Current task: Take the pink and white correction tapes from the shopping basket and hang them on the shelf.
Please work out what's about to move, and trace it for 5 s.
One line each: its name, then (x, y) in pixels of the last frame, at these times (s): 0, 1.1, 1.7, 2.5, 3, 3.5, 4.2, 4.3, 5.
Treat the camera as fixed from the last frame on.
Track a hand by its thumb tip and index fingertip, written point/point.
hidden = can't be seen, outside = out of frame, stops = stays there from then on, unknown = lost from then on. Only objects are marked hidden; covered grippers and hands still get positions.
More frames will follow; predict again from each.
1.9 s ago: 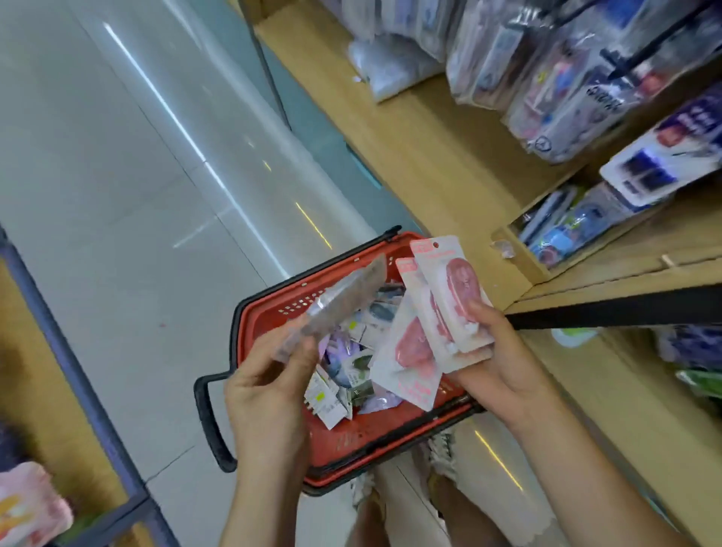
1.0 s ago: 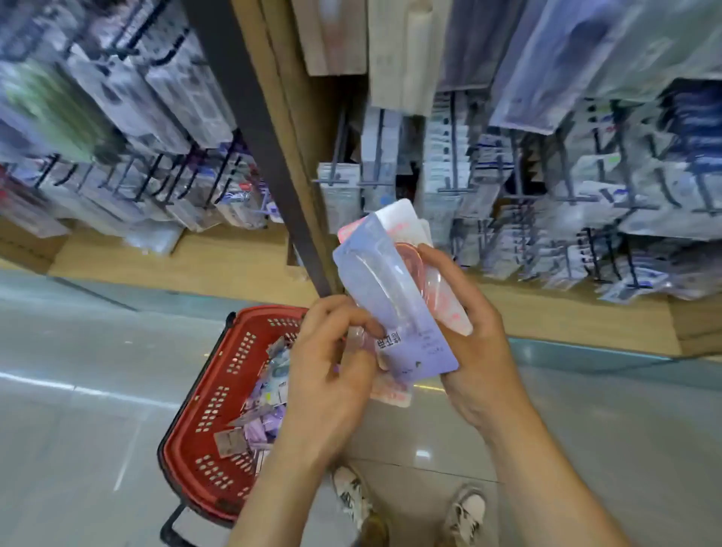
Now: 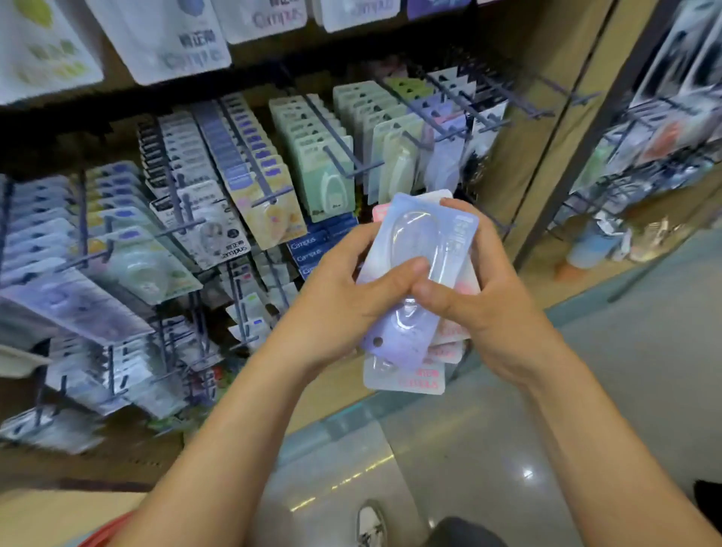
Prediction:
pale blue correction tape pack: (415, 276) outside hidden hidden hidden hidden hidden hidden hidden
pink and white correction tape pack: (460, 295) outside hidden hidden hidden hidden hidden hidden hidden
pink and white correction tape pack: (447, 352) outside outside outside outside outside outside outside outside
pink and white correction tape pack: (406, 376) outside outside outside outside outside outside outside outside
left hand: (424, 257)/(414, 235) outside unknown
right hand: (405, 289)/(424, 219) outside unknown

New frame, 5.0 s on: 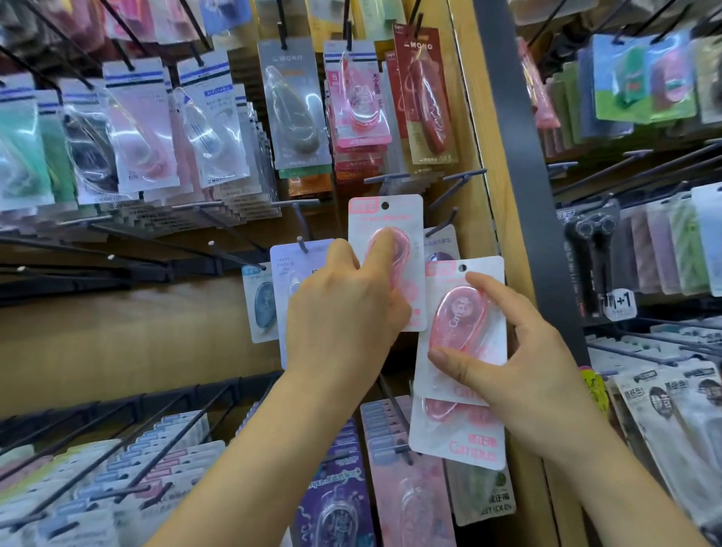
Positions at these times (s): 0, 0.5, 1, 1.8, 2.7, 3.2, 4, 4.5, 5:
pink and white correction tape pack: (461, 329) (467, 330) (469, 322) (420, 297) (401, 277) (393, 282) (381, 271) (381, 271) hidden
pink and white correction tape pack: (457, 429) (473, 433) (464, 424) (475, 362) (476, 367) (473, 344) (461, 303) (410, 278) (395, 280)
left hand: (392, 300)/(389, 248) (380, 286)/(377, 260) (429, 270)/(428, 275) (440, 330)/(395, 267) (419, 286)/(389, 210) (397, 284)/(376, 250) (486, 324)/(444, 269) (442, 296)/(404, 238) (391, 263)/(377, 233)
right hand: (431, 356)/(464, 273) (434, 363)/(476, 261) (446, 356)/(462, 281) (439, 351)/(447, 297) (463, 342)/(486, 314) (464, 339)/(492, 283) (471, 340)/(473, 338) (449, 331)/(439, 318) (428, 307)/(427, 312)

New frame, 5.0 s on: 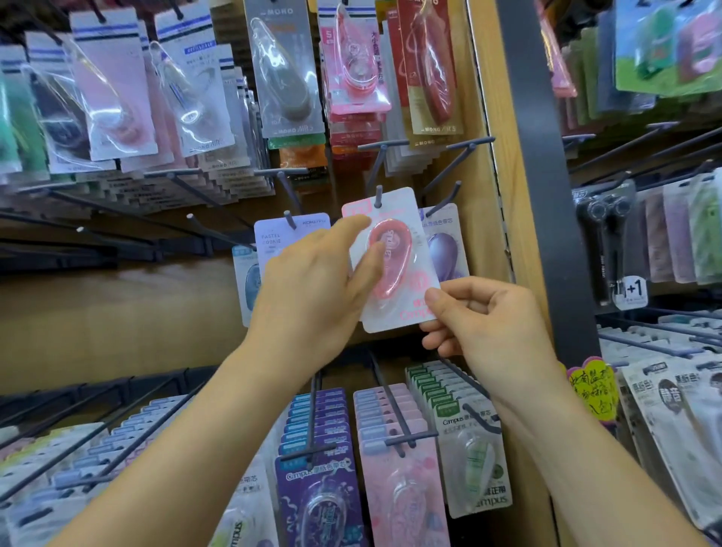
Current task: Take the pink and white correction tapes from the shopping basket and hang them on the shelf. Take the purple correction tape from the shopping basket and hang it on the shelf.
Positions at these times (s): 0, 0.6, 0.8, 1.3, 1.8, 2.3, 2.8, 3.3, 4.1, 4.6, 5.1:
pink and white correction tape pack: (390, 259) (377, 260) (376, 262) (373, 267) (373, 267) hidden hidden hidden hidden hidden hidden
left hand: (385, 240)/(372, 208) (308, 289)/(313, 252) (316, 308)/(305, 250) (319, 307)/(302, 250) (128, 477)/(100, 524) unknown
right hand: (426, 290)/(424, 295) (390, 264)/(398, 261) (394, 274)/(403, 245) (407, 292)/(397, 275) (151, 482)/(141, 492) unknown

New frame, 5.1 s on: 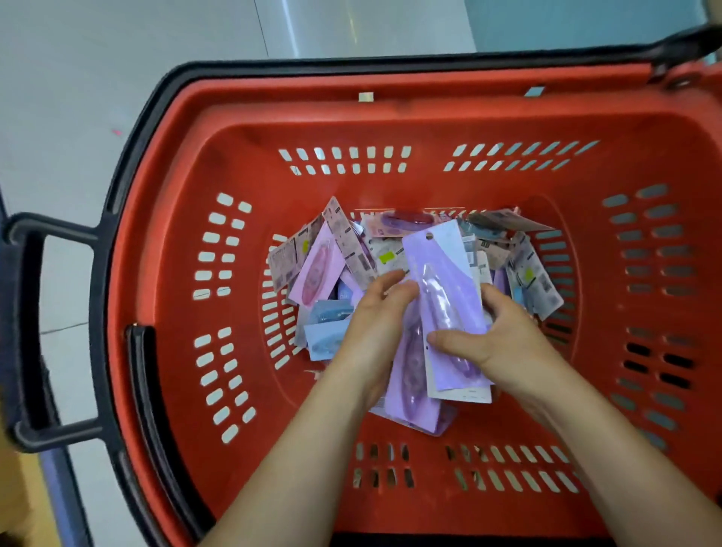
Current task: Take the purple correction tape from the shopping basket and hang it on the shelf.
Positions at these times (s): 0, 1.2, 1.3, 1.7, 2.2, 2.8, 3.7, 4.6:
purple and white Campus correction tape pack: hidden (448, 324) (427, 320) hidden hidden hidden hidden hidden
long purple MONO correction tape pack: (412, 378) (420, 450) (420, 464) hidden hidden hidden hidden hidden
long purple MONO correction tape pack: (447, 305) (549, 269) (597, 273) hidden hidden hidden hidden hidden
correction tape pack with white printed back: (465, 391) (514, 413) (523, 431) hidden hidden hidden hidden hidden
left hand: (414, 284)/(417, 275) (491, 338)/(466, 302) (499, 342)/(442, 299) unknown
right hand: (422, 333)/(439, 295) (507, 321)/(488, 284) (531, 334)/(520, 280) unknown

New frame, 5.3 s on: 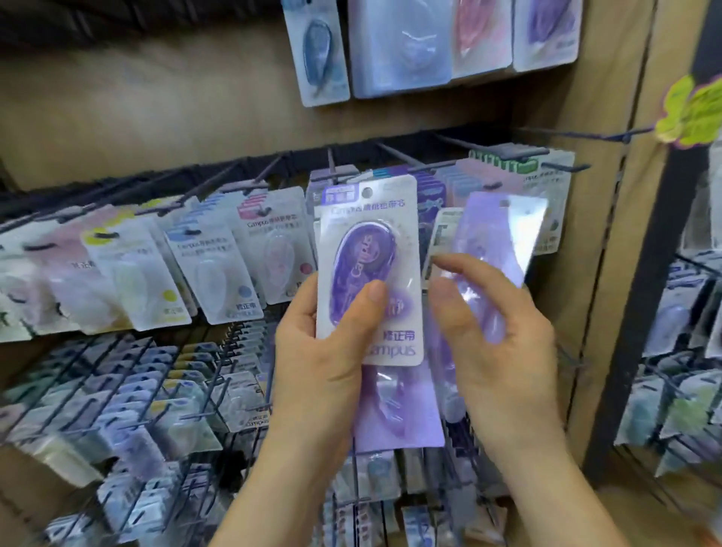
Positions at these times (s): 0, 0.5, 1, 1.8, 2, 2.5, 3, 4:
purple and white Campus correction tape pack: (369, 271) (364, 265) (381, 126) outside outside outside outside hidden
long purple MONO correction tape pack: (397, 400) (390, 420) (480, 277) outside outside outside outside (679, 43)
long purple MONO correction tape pack: (491, 271) (445, 203) (552, 76) outside outside outside outside outside
correction tape pack with white printed back: (443, 237) (454, 138) outside outside outside outside outside outside
left hand: (402, 297)/(385, 272) (374, 322)/(341, 262) (427, 195)/(434, 167) outside outside outside outside (689, 39)/outside
right hand: (432, 291)/(428, 264) (301, 470)/(376, 238) (411, 230)/(489, 38) (683, 36)/outside outside outside outside (652, 10)/outside

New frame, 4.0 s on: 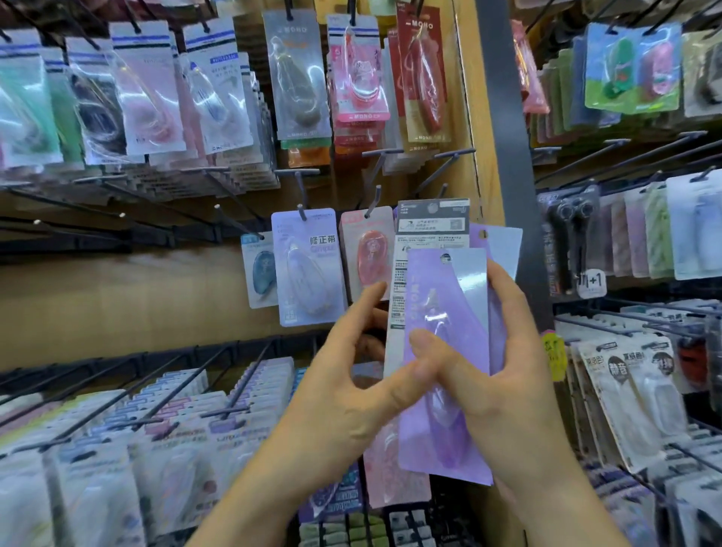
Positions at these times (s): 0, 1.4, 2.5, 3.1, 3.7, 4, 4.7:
long purple MONO correction tape pack: (446, 361) (202, 352) (99, 290) (55, 348) (56, 338) (91, 296) (143, 291)
long purple MONO correction tape pack: (496, 282) (381, 336) (153, 375) (183, 351) (177, 308) (152, 327) (133, 327)
correction tape pack with white printed back: (426, 235) (335, 360) (157, 342) (169, 436) (148, 428) (139, 428) (117, 430)
left hand: (440, 368)/(404, 284) (229, 368)/(208, 294) (100, 364)/(83, 330) (99, 408)/(131, 368) (73, 350)/(95, 318) (102, 301)/(80, 240) (139, 284)/(132, 244)
right hand: (410, 346)/(466, 253) (352, 411)/(366, 320) (32, 483)/(143, 358) (201, 338)/(176, 390) (129, 342)/(162, 328) (104, 367)/(144, 334) (101, 366)/(114, 328)

